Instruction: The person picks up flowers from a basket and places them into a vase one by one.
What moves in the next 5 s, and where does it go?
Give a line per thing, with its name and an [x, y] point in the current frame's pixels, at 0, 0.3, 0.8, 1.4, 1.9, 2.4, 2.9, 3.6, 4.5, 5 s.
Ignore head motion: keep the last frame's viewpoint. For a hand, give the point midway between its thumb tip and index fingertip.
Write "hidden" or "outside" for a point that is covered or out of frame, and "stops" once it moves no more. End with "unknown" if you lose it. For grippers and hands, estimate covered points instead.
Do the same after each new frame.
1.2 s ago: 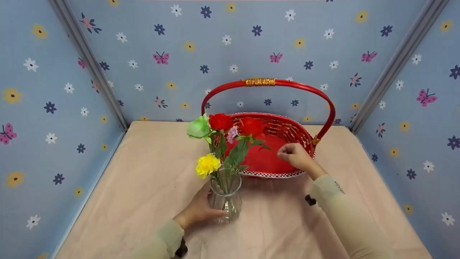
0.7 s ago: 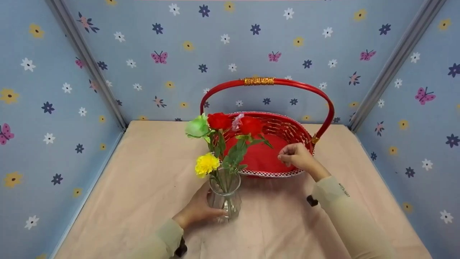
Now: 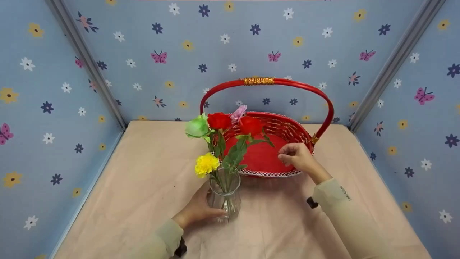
pink carnation with green stem: [264, 136] [265, 133] [271, 122] [279, 115] [285, 115] [289, 120] [279, 128] [259, 131] [232, 145] [225, 152]
right hand: [273, 153] [275, 150] [277, 144] [279, 140] [274, 145] [266, 148] [251, 153] [234, 158] [224, 175] [223, 178]

